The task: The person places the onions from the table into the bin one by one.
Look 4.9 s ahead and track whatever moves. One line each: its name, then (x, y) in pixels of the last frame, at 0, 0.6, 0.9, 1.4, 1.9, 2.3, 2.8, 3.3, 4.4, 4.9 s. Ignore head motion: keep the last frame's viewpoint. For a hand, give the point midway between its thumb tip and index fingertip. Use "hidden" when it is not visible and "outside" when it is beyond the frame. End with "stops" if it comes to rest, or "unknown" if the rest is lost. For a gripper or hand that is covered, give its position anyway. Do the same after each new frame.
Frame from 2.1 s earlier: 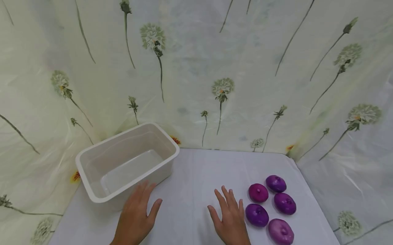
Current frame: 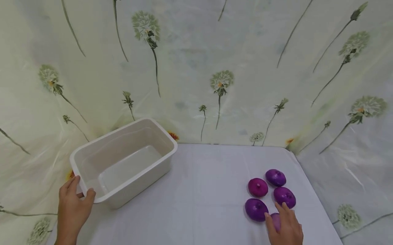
light purple onion: (276, 222) (276, 222) (276, 222) (276, 222) (280, 226) (280, 227) (281, 226) (280, 226) (232, 170) (174, 148)
right hand: (276, 205) (286, 216) (281, 215) (286, 219) (285, 221) (285, 221) (285, 219) (285, 220) (238, 167) (181, 146)

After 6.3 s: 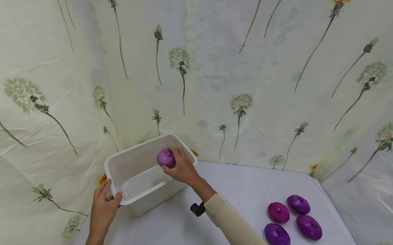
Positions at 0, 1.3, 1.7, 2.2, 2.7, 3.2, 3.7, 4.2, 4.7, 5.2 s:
light purple onion: (166, 159) (170, 174) stops
dark purple onion with pale underside: (277, 235) (277, 235) (277, 235) (277, 235) (277, 235) (277, 235) (277, 235) (277, 225) stops
right hand: (174, 156) (243, 180) (267, 200) (275, 211) (282, 220) (288, 225) (288, 227) (286, 227) (282, 227) (281, 227)

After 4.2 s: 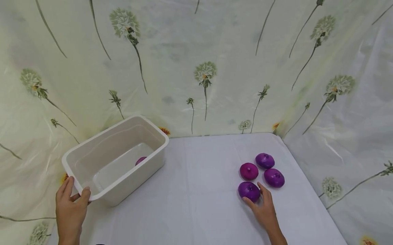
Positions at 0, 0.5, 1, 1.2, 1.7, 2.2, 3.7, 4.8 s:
dark purple onion with pale underside: (249, 192) (249, 192) (248, 193) (248, 193) (251, 191) (251, 190) (207, 147) (145, 135)
right hand: (257, 187) (254, 188) (253, 188) (253, 187) (256, 185) (256, 184) (213, 145) (151, 132)

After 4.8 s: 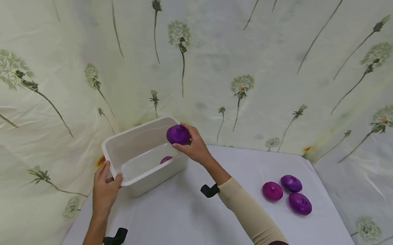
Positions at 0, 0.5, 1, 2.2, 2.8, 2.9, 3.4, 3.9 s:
dark purple onion with pale underside: (178, 135) (175, 137) (173, 141) (166, 148) stops
right hand: (185, 134) (183, 134) (182, 135) (217, 139) (241, 151) (246, 154) (269, 166) (292, 178)

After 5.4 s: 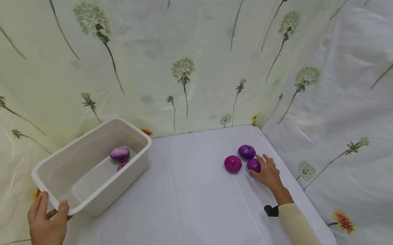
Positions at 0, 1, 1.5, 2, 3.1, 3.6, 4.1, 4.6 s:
dark purple onion: (254, 165) (253, 166) (254, 167) (252, 166) (149, 135) (123, 134) (125, 149) (125, 159)
left hand: (67, 194) (68, 193) (67, 193) (65, 190) (65, 185) stops
right hand: (259, 161) (257, 163) (258, 163) (256, 162) (154, 134) (127, 133) (127, 136) (148, 131)

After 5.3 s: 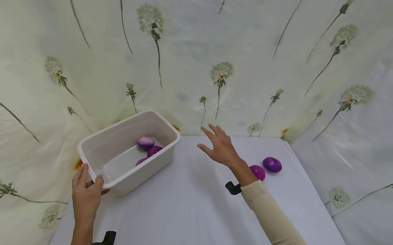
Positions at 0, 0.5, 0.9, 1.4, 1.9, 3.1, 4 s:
right hand: (208, 136) (236, 150) (247, 158) (255, 165) (259, 169) stops

